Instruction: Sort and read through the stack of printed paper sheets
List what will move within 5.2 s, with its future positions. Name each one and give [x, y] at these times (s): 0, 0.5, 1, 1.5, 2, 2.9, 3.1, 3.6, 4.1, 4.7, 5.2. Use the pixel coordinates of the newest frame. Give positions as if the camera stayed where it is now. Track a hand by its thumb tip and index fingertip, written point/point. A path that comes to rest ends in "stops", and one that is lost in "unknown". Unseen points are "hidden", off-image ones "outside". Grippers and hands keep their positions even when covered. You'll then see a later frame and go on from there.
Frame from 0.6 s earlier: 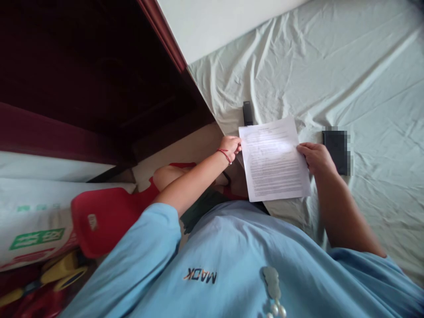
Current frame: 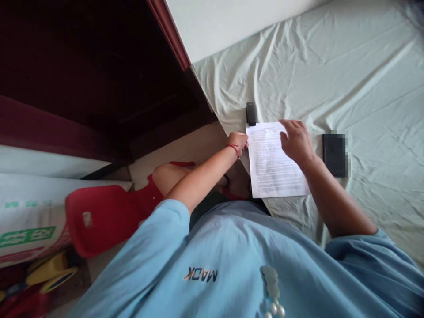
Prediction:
stack of printed white paper sheets: [277, 161] [275, 161] [276, 160] [273, 169] [271, 175] stops
left hand: [250, 141]/[246, 138] [247, 139]/[251, 139] [249, 139]/[251, 139] [247, 146]/[247, 147] [245, 154]/[242, 155] [254, 183]/[251, 192] [255, 188]/[251, 198] [260, 193]/[249, 205] [258, 186]/[253, 198] [258, 186]/[255, 197] [254, 182]/[250, 192]
right hand: [282, 133]/[277, 120] [262, 133]/[248, 119] [260, 133]/[248, 121] [267, 134]/[259, 120] [276, 143]/[270, 137] [276, 142]/[270, 137] [276, 143]/[270, 137] [276, 143]/[270, 137] [278, 141]/[273, 135] [267, 166]/[265, 151] [266, 166]/[265, 151]

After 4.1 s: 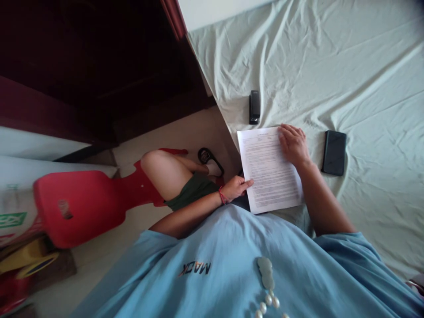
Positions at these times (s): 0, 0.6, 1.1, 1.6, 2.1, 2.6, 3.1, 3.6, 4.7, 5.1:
left hand: [256, 181]/[250, 192] [257, 181]/[252, 191] [253, 177]/[247, 186] [243, 155]/[242, 161] [243, 137]/[238, 144] [242, 138]/[237, 147] [241, 136]/[238, 144] [241, 135]/[239, 145] [252, 131]/[242, 145] [253, 129]/[246, 143]
right hand: [281, 135]/[276, 128] [267, 161]/[266, 145] [266, 161]/[266, 144] [266, 161]/[266, 145] [266, 161]/[265, 145] [262, 143]/[257, 136] [245, 135]/[241, 133] [247, 135]/[244, 134] [262, 128]/[258, 127] [263, 127]/[260, 130]

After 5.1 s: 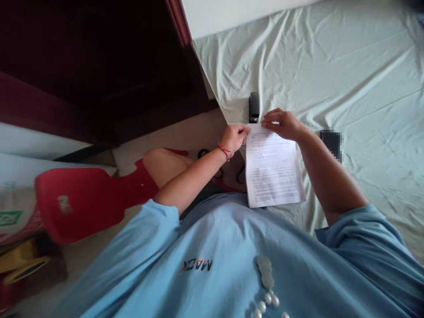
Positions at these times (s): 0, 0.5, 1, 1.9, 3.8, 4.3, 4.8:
stack of printed white paper sheets: [274, 165] [273, 164] [272, 159] [276, 155] [260, 160] stops
left hand: [253, 127]/[246, 140] [250, 148]/[246, 155] [248, 145]/[245, 146] [250, 143]/[250, 143] [236, 147]/[235, 150] unknown
right hand: [262, 125]/[260, 128] [262, 125]/[261, 128] [254, 124]/[259, 125] [257, 92]/[252, 93] [289, 145]/[286, 152] [292, 144]/[289, 146] [255, 186]/[248, 161]

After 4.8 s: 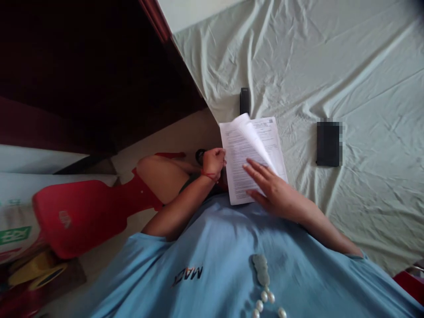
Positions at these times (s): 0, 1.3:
right hand: [249, 192]/[239, 165] [276, 140]/[271, 136]

